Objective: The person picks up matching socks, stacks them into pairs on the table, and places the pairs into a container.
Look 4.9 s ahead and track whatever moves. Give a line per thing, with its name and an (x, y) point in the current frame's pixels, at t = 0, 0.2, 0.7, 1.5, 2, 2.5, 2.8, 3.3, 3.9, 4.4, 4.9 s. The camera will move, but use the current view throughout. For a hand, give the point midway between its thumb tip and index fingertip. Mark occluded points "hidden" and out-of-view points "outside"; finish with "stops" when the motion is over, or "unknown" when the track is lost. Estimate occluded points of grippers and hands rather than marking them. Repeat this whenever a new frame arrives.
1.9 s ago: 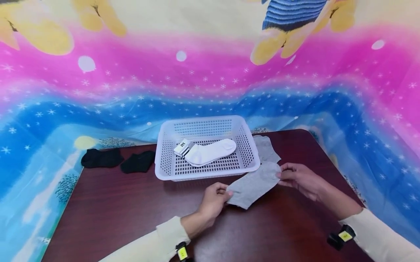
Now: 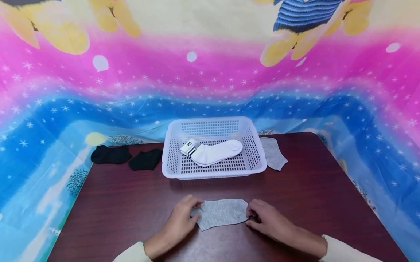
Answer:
gray ankle sock: (222, 213) (222, 214) (225, 216) (225, 215) (227, 221) (224, 211) (223, 212) (222, 214) (221, 214) (221, 215) (223, 205)
left hand: (202, 209) (203, 220) (203, 221) (202, 215) (204, 214) (198, 201) (196, 205) (194, 207) (194, 208) (193, 204) (224, 210)
right hand: (250, 220) (250, 220) (247, 219) (246, 218) (246, 215) (245, 205) (245, 203) (245, 204) (244, 204) (245, 203) (267, 190)

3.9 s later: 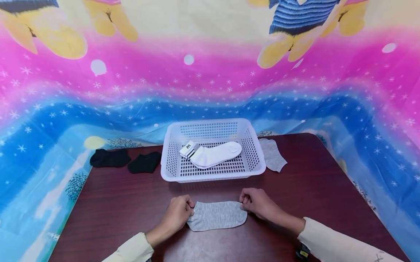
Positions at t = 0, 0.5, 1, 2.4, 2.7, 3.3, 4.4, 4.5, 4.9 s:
gray ankle sock: (273, 155) (273, 155) (273, 155) (271, 151) (270, 151) (271, 153) (279, 166) (279, 171) (267, 186)
left hand: (193, 211) (193, 206) (223, 212) (283, 171) (282, 170) (283, 169) (276, 182) (274, 185) (253, 196)
right hand: (243, 206) (245, 205) (266, 191) (277, 141) (274, 143) (272, 145) (291, 157) (291, 162) (287, 183)

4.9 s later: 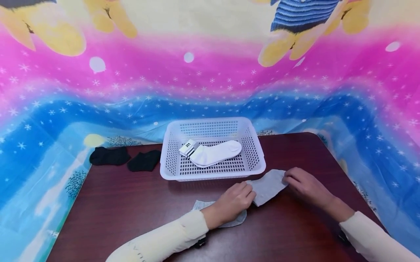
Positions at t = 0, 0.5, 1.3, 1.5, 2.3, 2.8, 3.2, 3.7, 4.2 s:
gray ankle sock: (267, 186) (240, 209) (221, 244) (220, 245) (220, 245) (219, 246) (220, 249) (219, 243) (217, 246)
left hand: (253, 196) (220, 213) (196, 253) (196, 258) outside outside (199, 256) unknown
right hand: (287, 183) (267, 216) (254, 254) (253, 257) (251, 256) (249, 255) (251, 249) (251, 235) (247, 232)

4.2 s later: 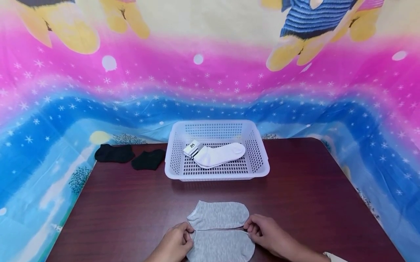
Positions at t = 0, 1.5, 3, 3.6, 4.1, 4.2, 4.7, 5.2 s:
gray ankle sock: (220, 246) (222, 244) (219, 216) (219, 216) (219, 217) (219, 214) (219, 209) (217, 189)
left hand: (194, 239) (196, 239) (196, 212) (196, 214) (195, 214) (196, 212) (200, 208) (195, 186)
right hand: (250, 234) (250, 241) (246, 211) (244, 212) (244, 213) (244, 211) (244, 207) (246, 187)

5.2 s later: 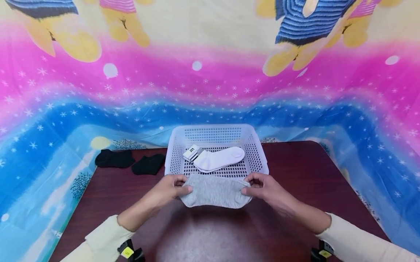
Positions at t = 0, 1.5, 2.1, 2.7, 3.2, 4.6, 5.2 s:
gray ankle sock: (216, 191) (210, 148) (211, 153) (214, 155) (213, 156) (210, 155) (210, 155)
left hand: (194, 189) (191, 145) (194, 147) (197, 154) (192, 141) (133, 164) (141, 166)
right hand: (245, 190) (230, 140) (230, 146) (235, 149) (235, 149) (155, 198) (160, 172)

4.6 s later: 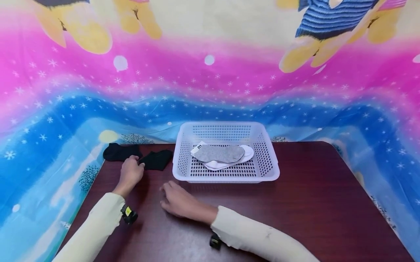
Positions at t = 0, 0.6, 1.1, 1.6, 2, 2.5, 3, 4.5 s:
black ankle sock: (156, 160) (160, 158) (159, 159) (155, 165) (146, 189) (169, 207) (200, 219) (228, 220)
left hand: (141, 160) (149, 162) (149, 161) (149, 162) (137, 169) (153, 194) (182, 210) (202, 217)
right hand: (163, 196) (168, 169) (166, 168) unknown

